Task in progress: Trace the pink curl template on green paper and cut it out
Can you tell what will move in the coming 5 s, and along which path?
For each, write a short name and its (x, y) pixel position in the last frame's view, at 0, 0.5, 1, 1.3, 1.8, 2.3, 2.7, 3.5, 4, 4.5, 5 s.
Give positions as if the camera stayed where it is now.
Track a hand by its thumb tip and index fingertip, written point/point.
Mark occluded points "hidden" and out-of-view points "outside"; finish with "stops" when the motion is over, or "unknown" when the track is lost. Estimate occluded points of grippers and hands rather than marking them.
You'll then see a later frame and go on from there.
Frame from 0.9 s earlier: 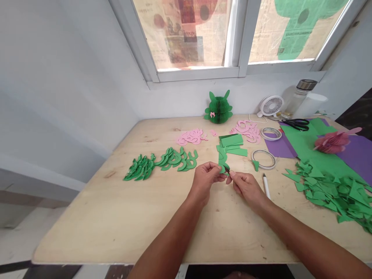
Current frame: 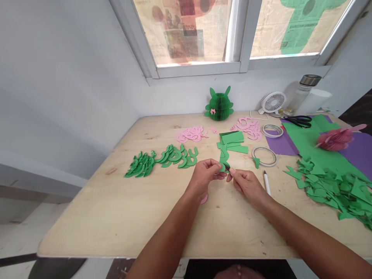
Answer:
small thread snips: (228, 170) (228, 170) (228, 171) (227, 171) (226, 171) (227, 172) (227, 173) (227, 173) (227, 172) (253, 162) (253, 163)
green paper piece with curved cutout: (224, 157) (224, 158) (225, 159) (225, 160) (225, 161) (226, 162) (227, 163) (229, 164) (233, 165) (233, 165) (239, 170)
left hand: (225, 166)/(222, 169) (225, 165)/(221, 168) (224, 167)/(220, 170) (224, 168)/(220, 171) (224, 170)/(219, 173) (223, 172)/(220, 174) (224, 172)/(221, 174) (224, 172)/(222, 174) (224, 171)/(221, 175) (210, 165)/(212, 161) (225, 176)/(228, 173)
right hand: (230, 169)/(228, 183) (230, 168)/(228, 183) (229, 169)/(227, 183) (228, 170)/(227, 185) (228, 171)/(226, 185) (227, 171)/(226, 186) (227, 171)/(227, 186) (227, 172)/(227, 186) (228, 171)/(227, 185) (254, 154)/(245, 163) (254, 154)/(245, 166)

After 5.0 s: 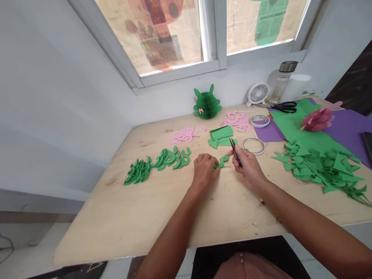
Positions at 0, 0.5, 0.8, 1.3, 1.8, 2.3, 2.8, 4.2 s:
green paper piece with curved cutout: (223, 161) (219, 160) (217, 161) (216, 161) (223, 158) (218, 166) (217, 166) (215, 158)
left hand: (216, 169)/(219, 166) (213, 171)/(218, 165) (212, 171)/(214, 168) (211, 173)/(215, 170) (220, 170)/(218, 164) (223, 165)/(220, 167) (222, 167)/(219, 170) (211, 161)/(216, 161)
right hand: (234, 144)/(230, 156) (230, 149)/(232, 153) (228, 151)/(231, 154) (227, 153)/(229, 155) (229, 150)/(232, 152) (223, 156)/(226, 160) (223, 155)/(226, 158) (228, 151)/(226, 160)

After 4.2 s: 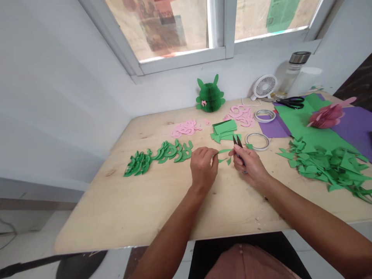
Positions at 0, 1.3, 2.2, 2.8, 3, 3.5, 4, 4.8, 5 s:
small thread snips: (239, 148) (237, 146) (231, 153) (230, 151) (226, 158) (224, 161) stops
green paper piece with curved cutout: (224, 153) (222, 161) (213, 148) (214, 146) (211, 144) stops
left hand: (215, 156)/(220, 155) (222, 159)/(220, 162) (216, 151)/(212, 157) (218, 152)/(215, 156) (214, 150)/(211, 154) stops
right hand: (234, 145)/(231, 155) (227, 150)/(232, 155) (222, 157)/(226, 161) (223, 155)/(226, 162) (225, 151)/(222, 163) (222, 155)/(221, 167) stops

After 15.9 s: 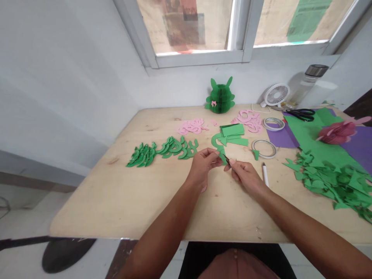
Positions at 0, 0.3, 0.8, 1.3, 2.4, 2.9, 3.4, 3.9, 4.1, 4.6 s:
small thread snips: (229, 162) (235, 159) (243, 154) (245, 154) (231, 163) (230, 163) (230, 164) (230, 163) (229, 162) (228, 161)
green paper piece with curved cutout: (220, 148) (219, 149) (231, 160) (233, 157) (222, 149) stops
left hand: (222, 152)/(218, 156) (219, 153)/(216, 156) (230, 162)/(228, 165) (231, 163)/(226, 165) (223, 155)/(217, 157) stops
right hand: (229, 159)/(226, 173) (235, 156)/(231, 167) (233, 158)/(234, 162) (234, 157)/(237, 162) (231, 158)/(227, 172) stops

